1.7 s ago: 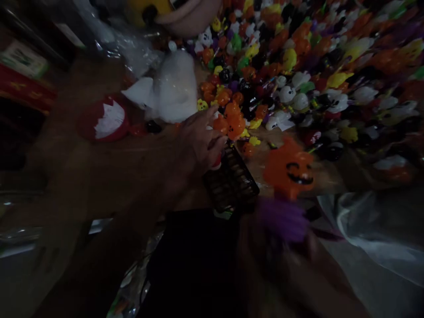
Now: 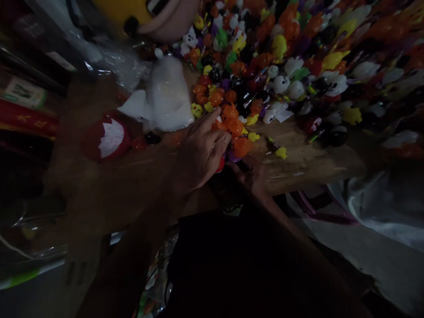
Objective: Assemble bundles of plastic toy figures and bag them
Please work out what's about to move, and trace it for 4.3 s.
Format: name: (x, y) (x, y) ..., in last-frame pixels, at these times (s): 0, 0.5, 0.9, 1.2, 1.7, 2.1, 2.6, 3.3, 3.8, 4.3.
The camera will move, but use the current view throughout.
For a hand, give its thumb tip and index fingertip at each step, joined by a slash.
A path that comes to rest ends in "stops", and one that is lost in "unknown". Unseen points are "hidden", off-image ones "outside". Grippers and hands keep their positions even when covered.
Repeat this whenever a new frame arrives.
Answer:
orange pumpkin toy with purple collar: (240, 148) (239, 149) (238, 150) (234, 154) (229, 155) (231, 151) (232, 162) (229, 160) stops
small white-headed stick toy: hidden hidden hidden hidden hidden hidden hidden (272, 119) (298, 137) (252, 158)
left hand: (226, 136)/(231, 142) (229, 158)/(229, 145) (225, 153)/(229, 148) (225, 145)/(230, 140) (204, 116)/(221, 118) (226, 170)/(229, 140) (230, 171)/(244, 137) (236, 156)/(245, 148) (233, 160)/(236, 148) (224, 162)/(231, 150)
right hand: (227, 160)/(229, 164) (227, 161)/(226, 164) (227, 159)/(225, 163) (229, 162)/(226, 164) (227, 160)/(226, 164) (226, 162)/(225, 159) (223, 166)/(222, 166) (292, 112)/(289, 107) (296, 135)/(297, 137) (266, 172)/(261, 164)

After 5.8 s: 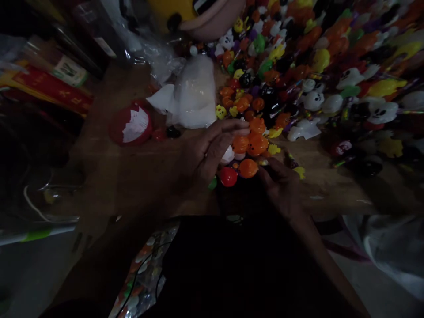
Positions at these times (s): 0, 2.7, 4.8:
red-headed stick toy: (343, 148) (291, 161) hidden
right hand: (256, 167)/(252, 164) (291, 175)/(293, 166) (249, 170)/(248, 164)

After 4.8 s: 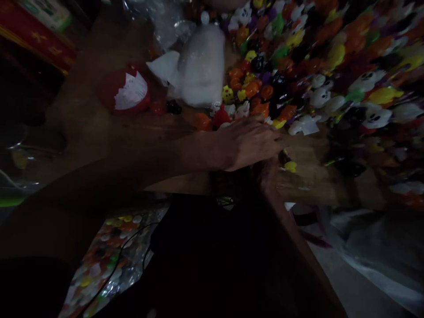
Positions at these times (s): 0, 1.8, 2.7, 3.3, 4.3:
red-headed stick toy: hidden (256, 139) (278, 138) stops
orange toy with white collar: hidden hidden hidden (280, 167) (264, 183)
left hand: (262, 156)/(274, 156) (230, 154)/(206, 123) (219, 158)/(209, 149) (222, 160)/(219, 150) (228, 171)/(225, 168)
right hand: (248, 158)/(247, 153) (266, 146)/(260, 127) (335, 152)/(332, 136) (284, 175)/(279, 162) (276, 183)/(277, 178)

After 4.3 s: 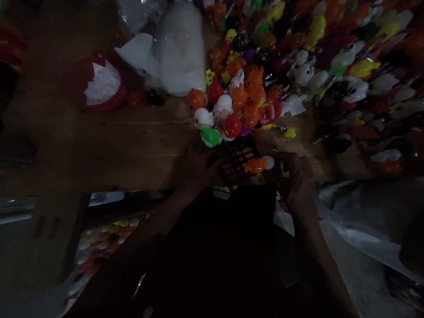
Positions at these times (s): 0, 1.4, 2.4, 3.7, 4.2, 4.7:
orange toy with white collar: (257, 165) hidden (220, 154) (215, 150) stops
yellow-headed stick toy: hidden (329, 89) (329, 89) (316, 117) (236, 151) (235, 141)

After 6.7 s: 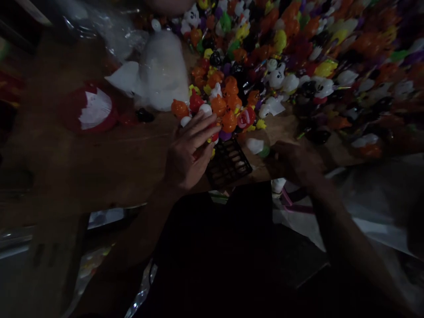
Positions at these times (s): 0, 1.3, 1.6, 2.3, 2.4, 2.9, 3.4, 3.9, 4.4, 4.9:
white ghost toy with green collar: (256, 147) (240, 148) (232, 151) (218, 156) (225, 151) (220, 153) stops
green toy with purple collar: hidden hidden (263, 116) (263, 116) (263, 116) (258, 119) (246, 130) (230, 144) (224, 144) (227, 145)
left hand: (216, 141)/(223, 127) (215, 142)/(222, 129) (213, 142)/(225, 125) (235, 156)/(236, 125) (234, 152)/(243, 136) (231, 150)/(235, 141) (227, 155)/(234, 140) (227, 154)/(238, 136) (231, 152)/(242, 136) (222, 144)/(233, 137)
right hand: (268, 157)/(269, 158) (238, 162)/(238, 157) unknown

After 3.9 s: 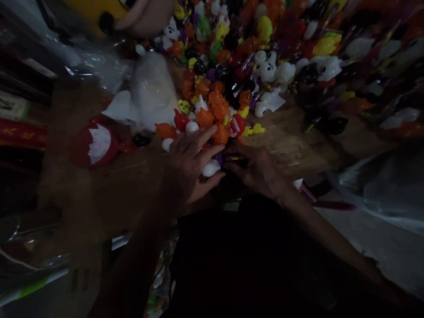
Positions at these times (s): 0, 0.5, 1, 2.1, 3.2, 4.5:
white skull toy with black collar: hidden hidden hidden (275, 139) (241, 149) (227, 160)
left hand: (219, 169)/(226, 149) (222, 168)/(230, 150) (211, 160)/(221, 151) (216, 153)/(219, 154) (217, 149)/(221, 149) (229, 157)/(228, 151)
right hand: (223, 163)/(218, 157) (219, 166)/(213, 160) (314, 124)/(328, 119) (292, 156)/(288, 154) (225, 160)/(226, 162) (327, 134)/(318, 124)

